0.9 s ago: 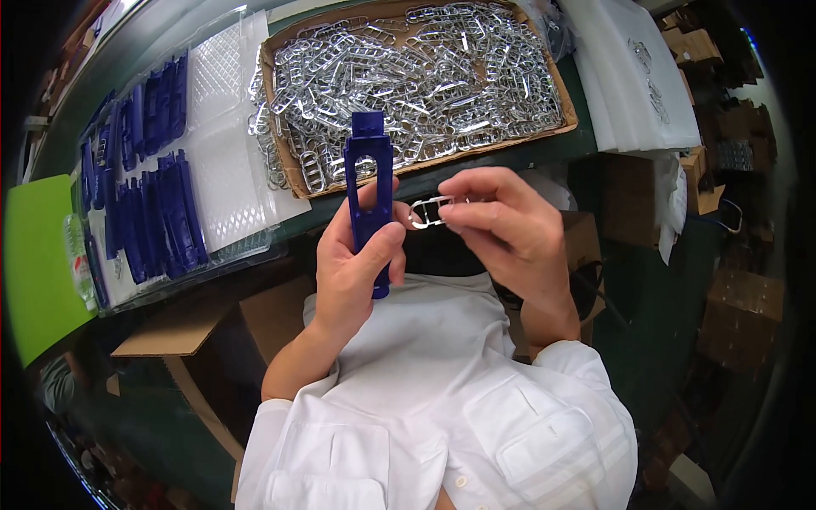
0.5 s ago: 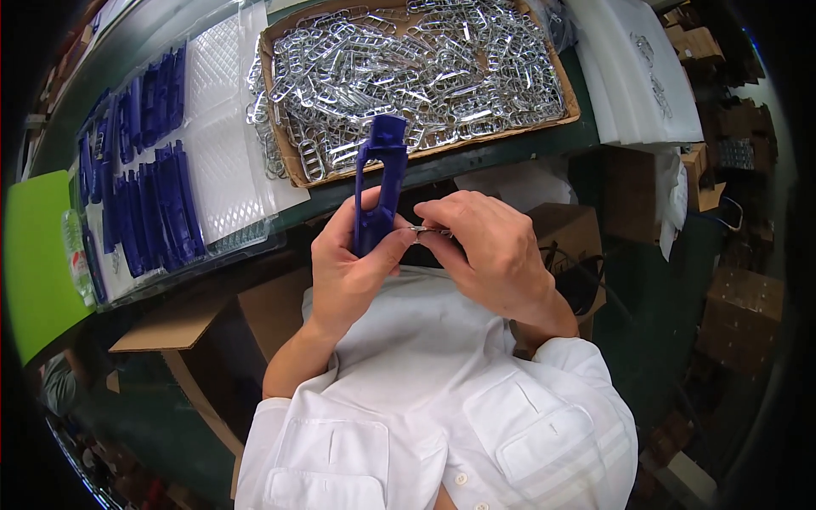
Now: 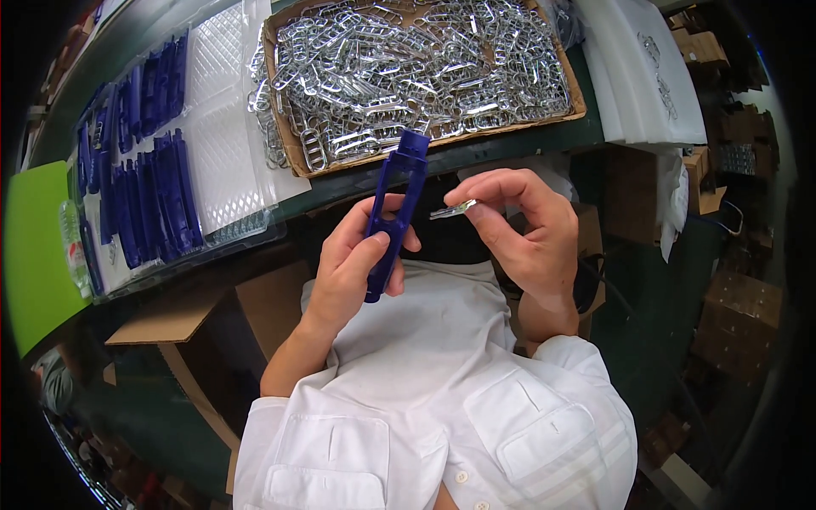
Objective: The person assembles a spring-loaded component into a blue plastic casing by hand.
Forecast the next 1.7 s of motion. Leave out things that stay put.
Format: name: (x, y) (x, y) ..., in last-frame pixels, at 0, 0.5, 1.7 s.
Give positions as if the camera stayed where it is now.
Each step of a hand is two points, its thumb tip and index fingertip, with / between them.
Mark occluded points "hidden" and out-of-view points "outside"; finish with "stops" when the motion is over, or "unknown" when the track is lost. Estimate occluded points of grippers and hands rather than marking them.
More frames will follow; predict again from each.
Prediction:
blue plastic casing: (394, 214) (411, 213) (413, 229)
shiny metal clip: (454, 210) (423, 211) (409, 228)
left hand: (382, 236)/(400, 199) (390, 242)/(406, 202) (388, 253)/(409, 222)
right hand: (469, 206)/(469, 185) (443, 205)/(450, 192) (433, 199)/(450, 161)

